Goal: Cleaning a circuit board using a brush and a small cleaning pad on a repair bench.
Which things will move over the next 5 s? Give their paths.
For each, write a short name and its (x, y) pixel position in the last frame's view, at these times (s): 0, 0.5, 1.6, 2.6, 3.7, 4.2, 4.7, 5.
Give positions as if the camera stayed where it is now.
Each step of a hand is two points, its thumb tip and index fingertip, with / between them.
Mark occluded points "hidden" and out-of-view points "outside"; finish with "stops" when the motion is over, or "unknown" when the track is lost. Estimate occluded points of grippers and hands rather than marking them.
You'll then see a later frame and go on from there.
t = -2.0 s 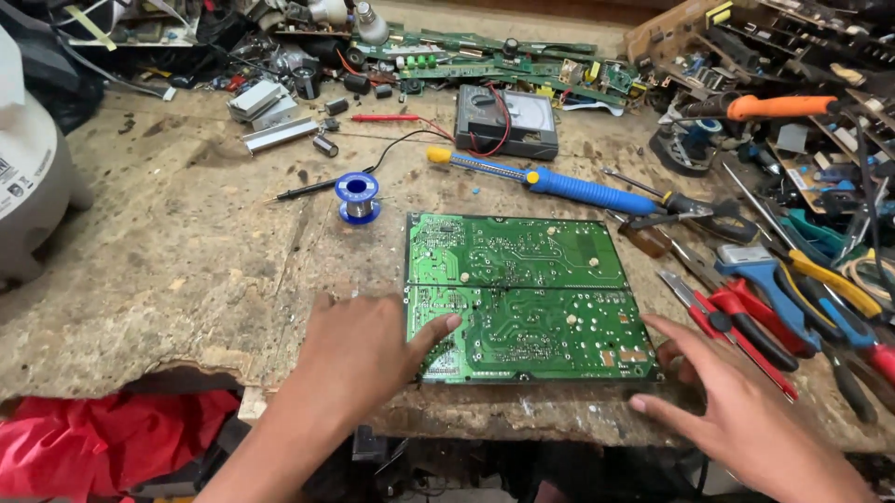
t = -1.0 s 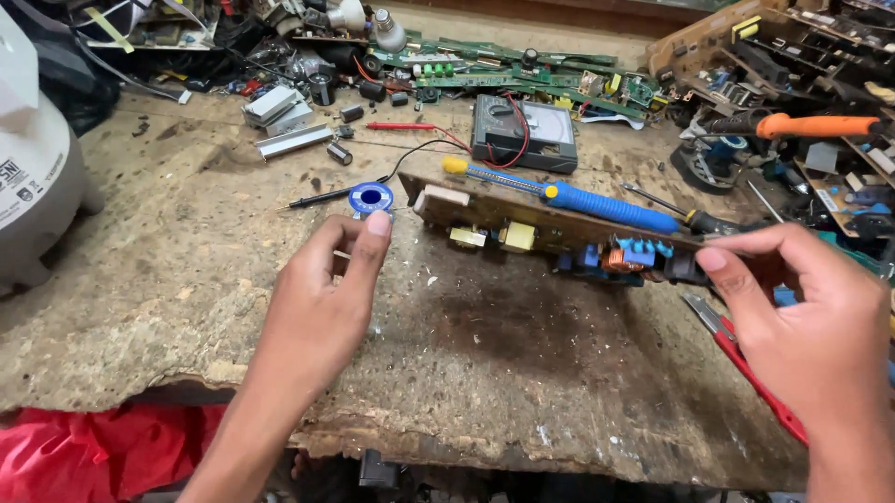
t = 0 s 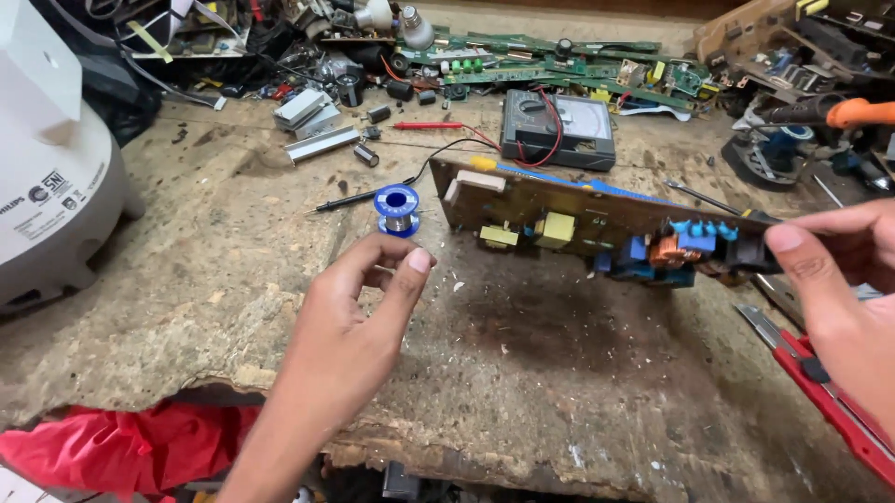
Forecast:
green circuit board: (594, 224) (601, 187) (564, 295) (567, 329) (551, 251) (553, 241) (546, 206) (552, 210)
left hand: (425, 257)/(429, 258) (470, 177)/(455, 187) (371, 182)/(414, 204) (476, 312)/(432, 322) (493, 374)/(484, 272) (492, 359)/(485, 270) (456, 324)/(458, 243) (460, 320)/(455, 246)
right hand: (783, 226)/(797, 230) (779, 163)/(792, 174) (725, 413)/(746, 397) (698, 320)/(717, 362) (615, 335)/(616, 204) (626, 333)/(623, 203) (657, 328)/(634, 217) (667, 318)/(635, 227)

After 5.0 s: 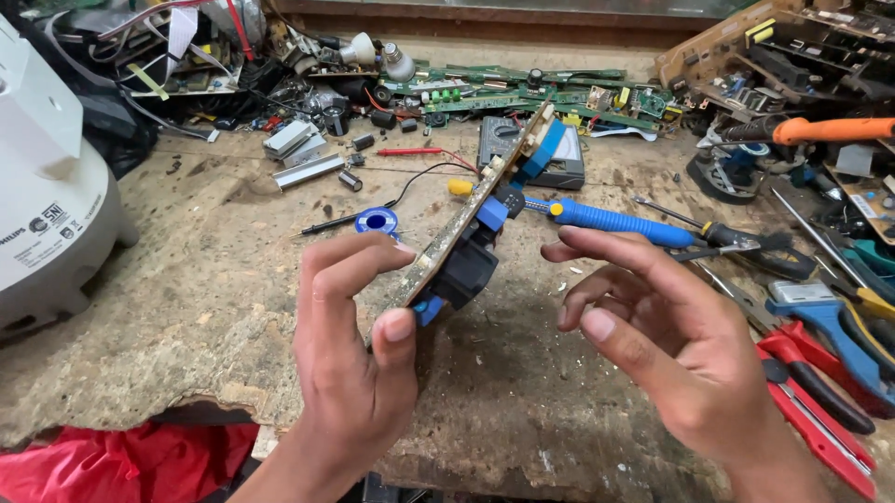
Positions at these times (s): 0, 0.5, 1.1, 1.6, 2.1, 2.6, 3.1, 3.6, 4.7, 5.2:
green circuit board: (480, 224) (523, 292) (510, 324) (522, 322) stops
red utility knife: (797, 405) (797, 405) (797, 405) (797, 405) (797, 405) (789, 395) (763, 299) (603, 311) (606, 306) (615, 318)
left hand: (390, 318)/(399, 257) (593, 395)/(562, 317) (418, 288)/(391, 294) (399, 310)/(397, 335) (417, 320)/(401, 352) (435, 303)/(420, 283) (511, 371)/(492, 319) (493, 367)/(479, 303) (480, 337)/(470, 287) (485, 340)/(471, 287)
right hand: (591, 316)/(565, 238) (658, 306)/(633, 254) (684, 349)/(667, 315) (663, 317)/(664, 313) (646, 324)/(640, 325) (738, 345)/(752, 357) (747, 304)/(735, 265) (535, 335)/(554, 318) (557, 332)/(572, 321) (560, 347)/(574, 334)

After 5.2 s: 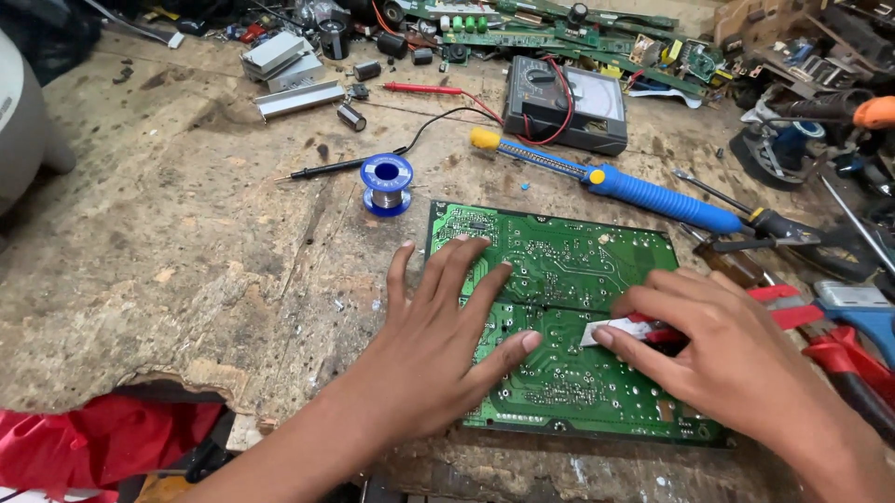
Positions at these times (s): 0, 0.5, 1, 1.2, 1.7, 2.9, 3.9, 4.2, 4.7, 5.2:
red utility knife: (695, 323) (711, 321) (708, 325) (709, 326) (722, 319) (713, 330) (699, 332) (700, 333) (686, 330) (680, 326)
left hand: (533, 338)/(506, 265) (535, 337)/(506, 264) (536, 338)/(507, 263) (535, 338)/(505, 265) (521, 316)/(524, 265) (532, 330)/(525, 273) stops
right hand: (605, 344)/(618, 329) (615, 331)/(627, 316) (616, 336)/(624, 316) (619, 338)/(626, 317) (614, 336)/(630, 317) (612, 351)/(626, 325) (602, 350)/(616, 326) (602, 353)/(615, 329) (585, 340)/(606, 323) (584, 341)/(600, 317)

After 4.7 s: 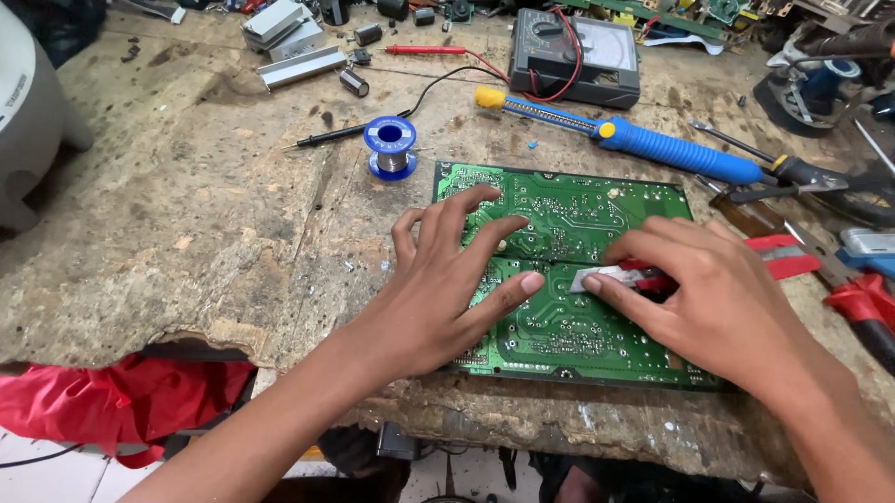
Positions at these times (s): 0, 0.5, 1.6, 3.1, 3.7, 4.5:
red utility knife: (689, 271) (684, 267) (690, 276) (699, 276) (698, 277) (705, 285)
right hand: (588, 288)/(611, 272) (587, 289)/(605, 267) (584, 297)/(610, 282) (595, 299)/(619, 281) (598, 302)/(618, 284) (603, 309)/(630, 301)

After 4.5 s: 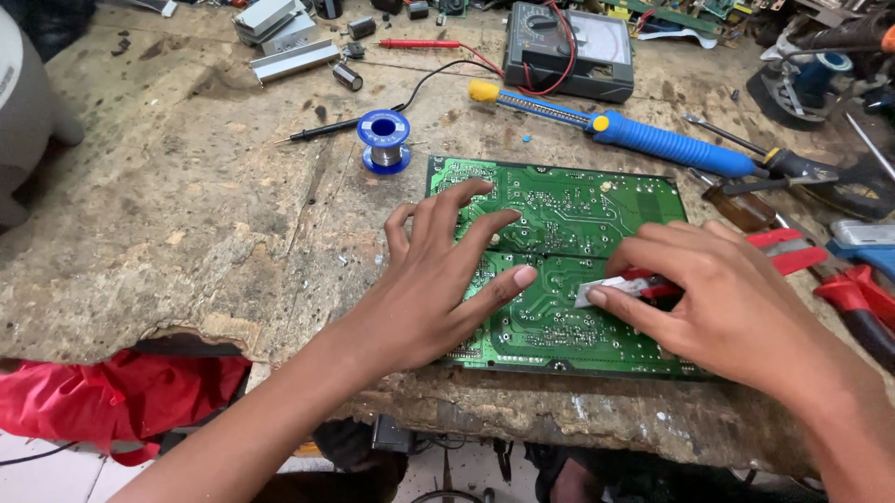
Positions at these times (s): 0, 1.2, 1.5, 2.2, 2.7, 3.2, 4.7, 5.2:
red utility knife: (696, 275) (704, 272) (696, 273) (707, 262) (709, 252) stops
right hand: (595, 300)/(622, 293) (602, 296)/(624, 276) (600, 292)/(620, 285) (620, 289)/(627, 259) (620, 270)/(646, 259) (615, 267)/(646, 257) (620, 248)/(651, 242) (617, 252)/(645, 245)

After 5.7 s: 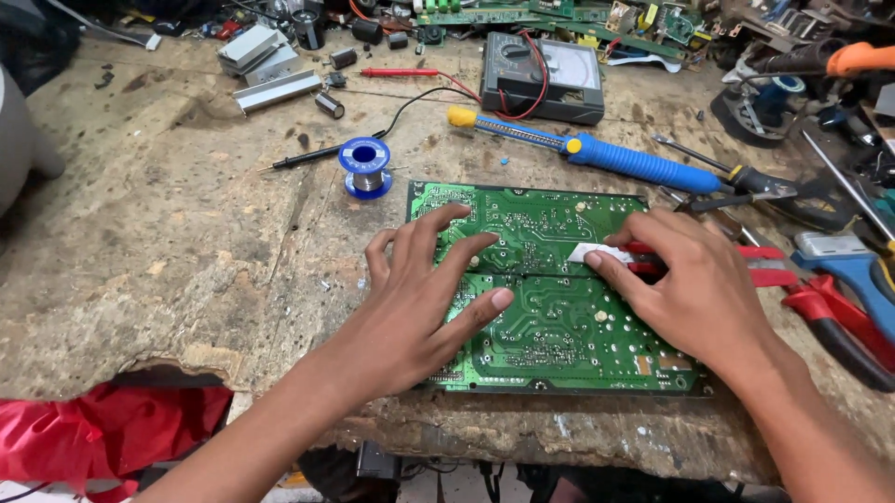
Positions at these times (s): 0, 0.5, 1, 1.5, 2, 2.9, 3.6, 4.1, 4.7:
red utility knife: (680, 261) (689, 264) (705, 263) (701, 260) (705, 262) (718, 269) (712, 274) (724, 270) (722, 271)
right hand: (592, 261)/(619, 256) (597, 263)/(628, 261) (608, 264)/(634, 261) (608, 257)/(635, 252) (618, 263)/(637, 259) (635, 280)/(656, 275) (628, 282)/(645, 280) (631, 273)/(660, 269) (638, 275)/(661, 274)

